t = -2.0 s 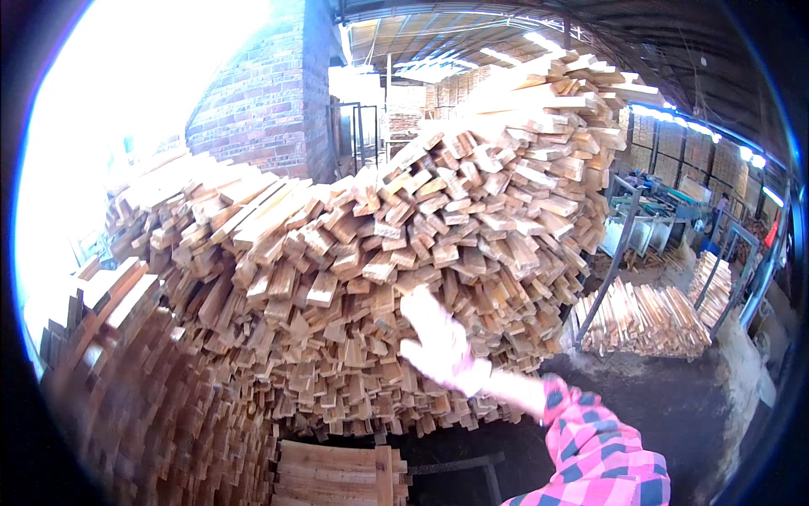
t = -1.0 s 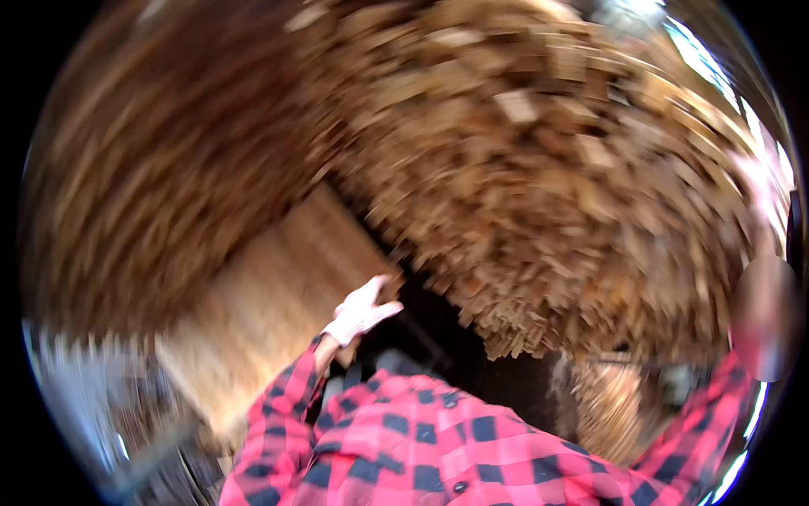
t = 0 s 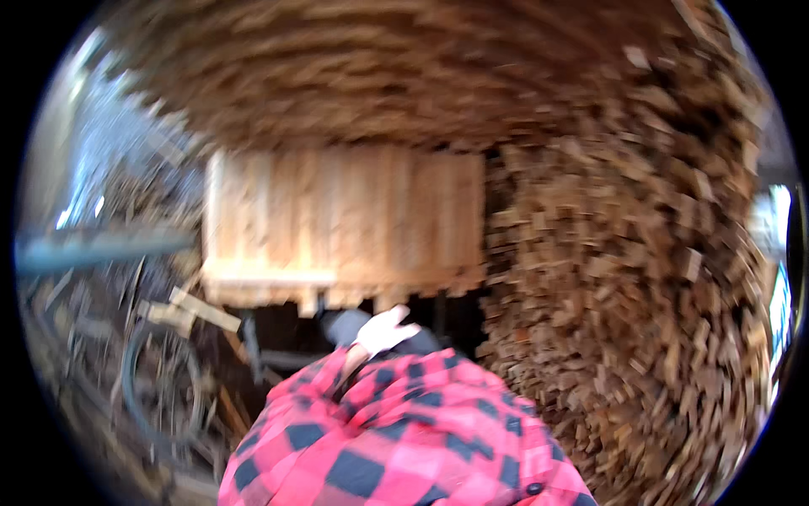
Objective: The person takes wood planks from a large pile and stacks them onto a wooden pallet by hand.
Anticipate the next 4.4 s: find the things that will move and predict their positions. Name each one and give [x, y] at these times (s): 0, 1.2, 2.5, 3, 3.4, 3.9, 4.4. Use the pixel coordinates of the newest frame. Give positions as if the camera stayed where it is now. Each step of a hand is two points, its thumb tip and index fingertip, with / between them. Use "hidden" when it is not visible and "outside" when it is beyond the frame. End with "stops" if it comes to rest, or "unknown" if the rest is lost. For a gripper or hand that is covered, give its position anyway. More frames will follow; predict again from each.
small bundle of wood planks: hidden [776, 353] [684, 346] [614, 298] [590, 216] [451, 145] [249, 195]

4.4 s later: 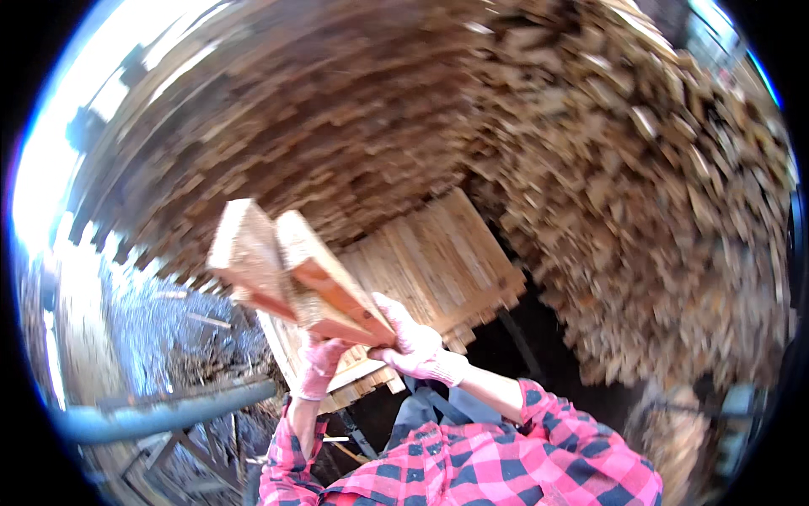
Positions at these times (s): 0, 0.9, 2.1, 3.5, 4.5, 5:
small bundle of wood planks: [303, 281] [386, 263] [362, 259] stops
bundle of pale wood planks: hidden hidden hidden [739, 82] [759, 145] [768, 162]
left hand: [347, 335]/[337, 312] [347, 283]/[380, 288] [423, 315]/[416, 291] [729, 82]/[728, 62] unknown
right hand: [375, 355]/[378, 297] [401, 286]/[401, 249] [437, 296]/[431, 261] [739, 85]/[736, 51] unknown

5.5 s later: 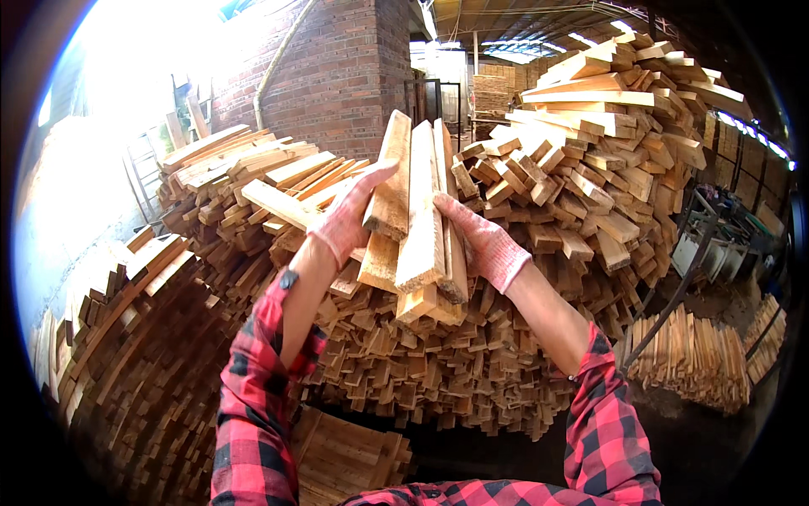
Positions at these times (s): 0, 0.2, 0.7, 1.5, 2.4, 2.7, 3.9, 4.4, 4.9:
bundle of pale wood planks: [415, 215] [421, 225] [347, 234] [350, 331] outside outside outside outside outside
left hand: [396, 165]/[405, 170] [410, 195]/[420, 196] [357, 275]/[343, 260] [356, 370]/[353, 352] outside outside outside outside outside
right hand: [442, 192]/[427, 204] [447, 206]/[432, 211] [381, 290]/[401, 230] [387, 360]/[382, 337] outside outside outside outside outside

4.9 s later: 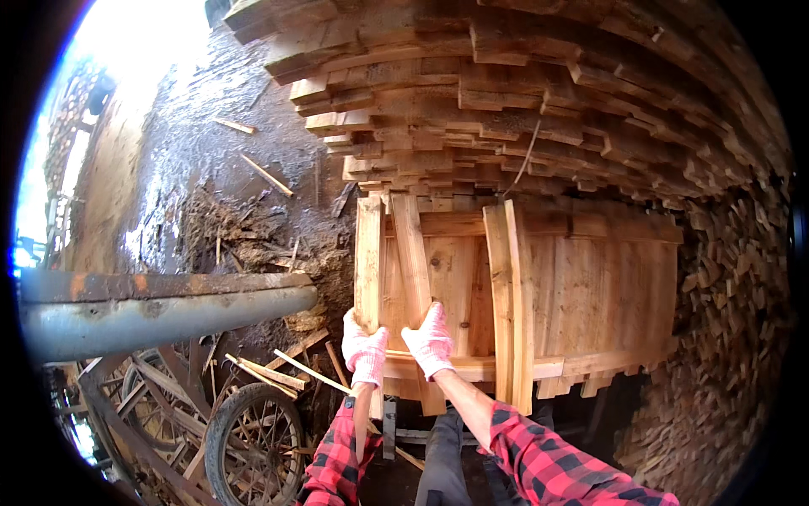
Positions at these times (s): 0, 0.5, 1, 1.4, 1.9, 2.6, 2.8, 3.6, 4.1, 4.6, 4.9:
bundle of pale wood planks: [411, 301] [439, 301] [444, 301] [410, 294] [416, 294] [417, 284] [452, 273] stops
left hand: [382, 327]/[355, 308] [375, 307]/[357, 286] [380, 303]/[363, 282] [382, 301]/[365, 279] [380, 304]/[361, 281] [384, 288]/[377, 271] [471, 287]/[461, 258] unknown
right hand: [403, 325]/[434, 302] [480, 305]/[515, 279] [486, 314]/[510, 283] [430, 296]/[452, 266] [440, 289]/[460, 265] [448, 283]/[469, 253] [558, 334]/[588, 302] unknown

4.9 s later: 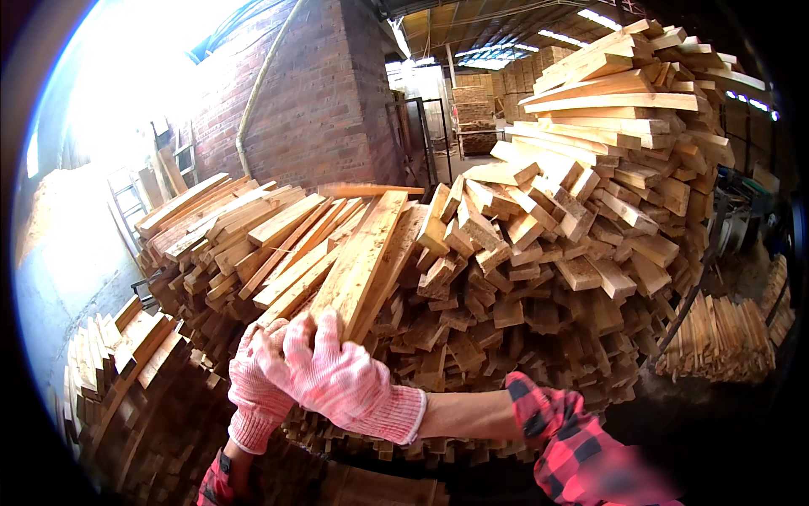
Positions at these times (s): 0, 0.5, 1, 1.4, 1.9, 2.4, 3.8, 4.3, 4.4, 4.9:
bundle of reddish wood planks: [354, 266] [348, 303] [328, 319] [337, 307] [337, 387] [319, 474] outside outside stops
left hand: [314, 352]/[302, 326] [291, 293]/[298, 272] [304, 273]/[304, 277] [309, 282]/[302, 281] [322, 488]/[284, 402] [332, 498]/[320, 469] outside outside outside outside/[346, 494]
right hand: [301, 347]/[278, 321] [384, 329]/[412, 295] [409, 348]/[363, 326] [344, 282]/[339, 306] [350, 428]/[319, 415] outside/[356, 477] outside outside/[453, 501] outside outside/[471, 493]

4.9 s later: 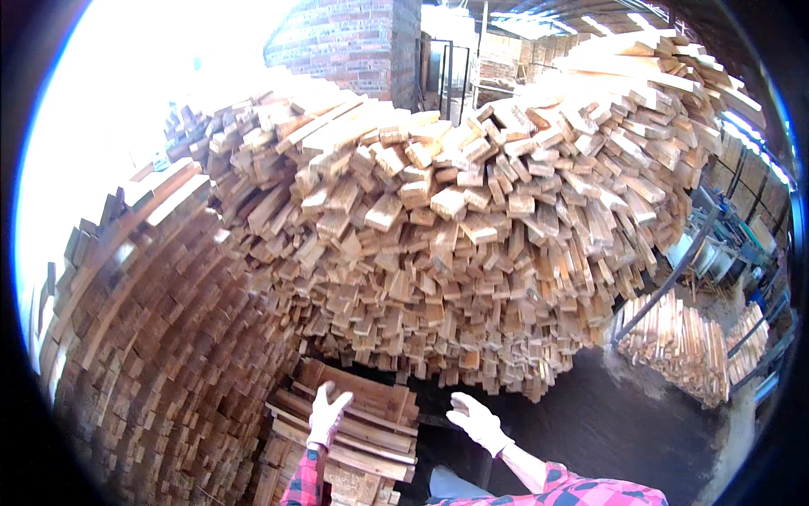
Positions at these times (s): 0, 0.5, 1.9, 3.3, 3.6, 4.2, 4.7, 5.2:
bundle of mixed-width wood planks: [373, 142] [373, 142] [398, 131] [355, 191] [345, 203] [357, 270] [287, 375] [298, 494]
left hand: [346, 395]/[325, 382] [384, 181]/[355, 142] [427, 115]/[418, 128] [310, 171]/[320, 200] [342, 142]/[351, 161] [339, 341]/[332, 306] [306, 448]/[279, 417] outside/[299, 492]
right hand: [444, 415]/[449, 396] [506, 187]/[550, 151] [375, 176]/[390, 134] [336, 267]/[321, 237] [430, 207]/[444, 172] [390, 283]/[371, 291] [326, 450]/[307, 402] [329, 494]/[301, 465]

